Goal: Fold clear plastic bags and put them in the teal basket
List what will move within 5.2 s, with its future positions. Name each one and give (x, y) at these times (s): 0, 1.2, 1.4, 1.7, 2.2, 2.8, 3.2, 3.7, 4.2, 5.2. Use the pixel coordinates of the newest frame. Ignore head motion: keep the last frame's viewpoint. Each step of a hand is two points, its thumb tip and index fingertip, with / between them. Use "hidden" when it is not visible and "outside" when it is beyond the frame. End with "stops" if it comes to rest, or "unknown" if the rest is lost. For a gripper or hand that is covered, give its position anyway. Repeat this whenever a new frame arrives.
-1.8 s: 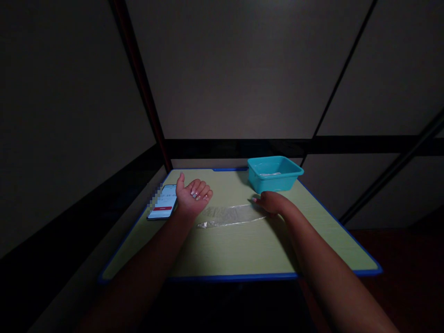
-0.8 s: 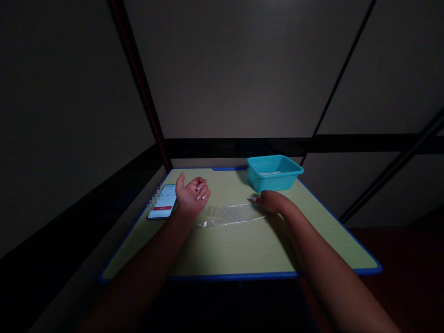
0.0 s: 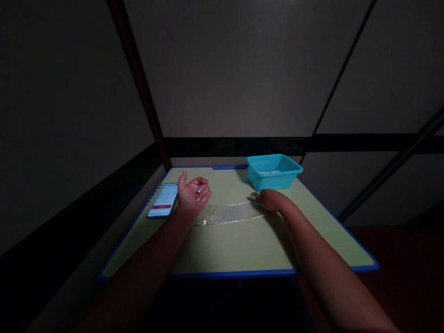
left hand: (188, 168)/(204, 182) (234, 212)/(235, 210) (234, 213)/(235, 210) (234, 215)/(235, 209) (234, 213)/(236, 206) (235, 214)/(236, 209) (235, 216)/(236, 209) (234, 217)/(235, 207) stops

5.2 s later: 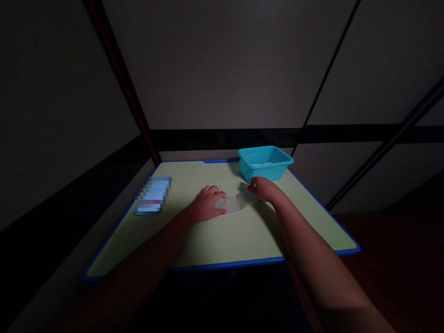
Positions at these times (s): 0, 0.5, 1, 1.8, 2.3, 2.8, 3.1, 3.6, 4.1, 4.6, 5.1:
right hand: (247, 187)/(250, 191) (246, 185)/(249, 191) (245, 184)/(248, 189) (243, 182)/(247, 187) (244, 182)/(248, 187) (244, 181)/(248, 186) (245, 181)/(249, 185) (244, 179)/(249, 184) (244, 178)/(250, 183) (242, 175)/(251, 182) (239, 174)/(249, 181)

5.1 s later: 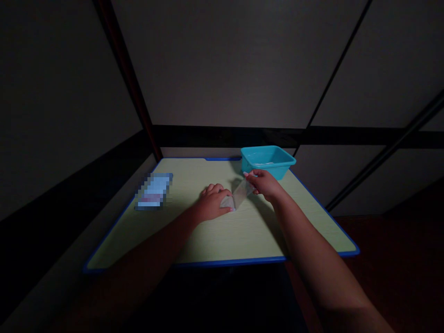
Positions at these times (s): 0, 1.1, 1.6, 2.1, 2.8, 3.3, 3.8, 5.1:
clear plastic bag: (234, 200) (234, 198) (234, 198) (232, 199) (231, 202) (229, 203) (223, 200) (219, 203)
left hand: (231, 210)/(232, 197) (232, 210)/(232, 197) (232, 210)/(232, 197) (233, 211)/(230, 197) (222, 179)/(226, 187) (213, 174)/(226, 188) (211, 172)/(226, 185) (213, 196)/(214, 190)
right hand: (242, 172)/(251, 180) (238, 171)/(246, 180) (237, 171)/(244, 179) (232, 171)/(238, 180) (232, 172)/(239, 182) (227, 177)/(234, 184) (226, 174)/(226, 187) (230, 191)/(233, 192)

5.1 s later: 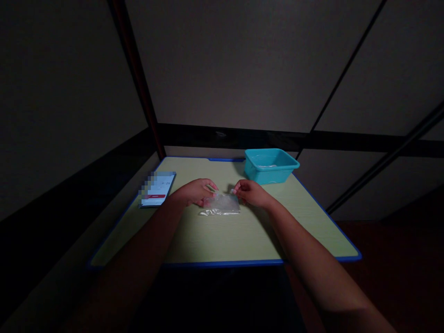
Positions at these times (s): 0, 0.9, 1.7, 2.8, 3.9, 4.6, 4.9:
left hand: (216, 196)/(217, 191) (214, 201)/(215, 195) (215, 202)/(214, 196) (210, 203)/(215, 197) (207, 200)/(211, 191) (228, 202)/(224, 186) (234, 207)/(229, 188)
right hand: (233, 192)/(236, 193) (237, 214)/(233, 191) (236, 208)/(232, 189) unknown

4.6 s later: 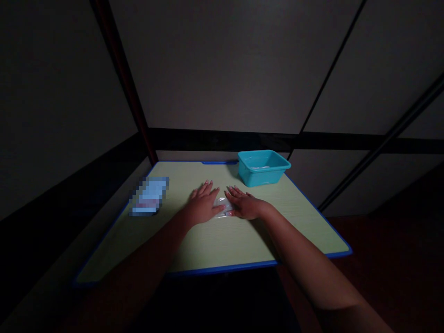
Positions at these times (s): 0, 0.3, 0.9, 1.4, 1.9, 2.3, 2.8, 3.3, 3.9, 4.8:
left hand: (223, 205)/(219, 189) (229, 210)/(223, 191) (223, 204)/(219, 191) (224, 205)/(223, 191) (220, 189)/(220, 195) (222, 197)/(216, 199) (223, 202)/(218, 204) (229, 212)/(215, 205) (228, 207)/(217, 200) (223, 212)/(218, 189)
right hand: (227, 215)/(225, 192) (229, 215)/(227, 190) (228, 207)/(227, 189) (221, 218)/(222, 194) (237, 188)/(230, 183) (231, 193)/(236, 195) (236, 177)/(234, 192) (238, 177)/(233, 192) (233, 194)/(233, 195) (229, 212)/(225, 193)

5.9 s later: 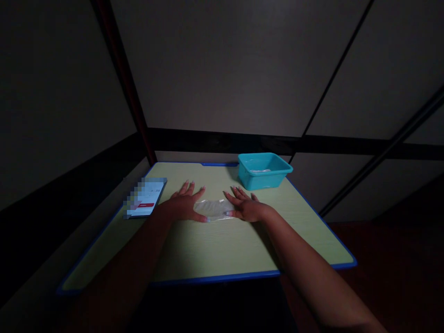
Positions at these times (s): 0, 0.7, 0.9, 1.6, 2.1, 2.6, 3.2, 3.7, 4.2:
left hand: (207, 222)/(204, 188) (209, 201)/(204, 186) (203, 189)/(197, 194) (205, 207)/(199, 203) (205, 206)/(203, 203) (207, 206)/(202, 203) (202, 200)/(202, 197) stops

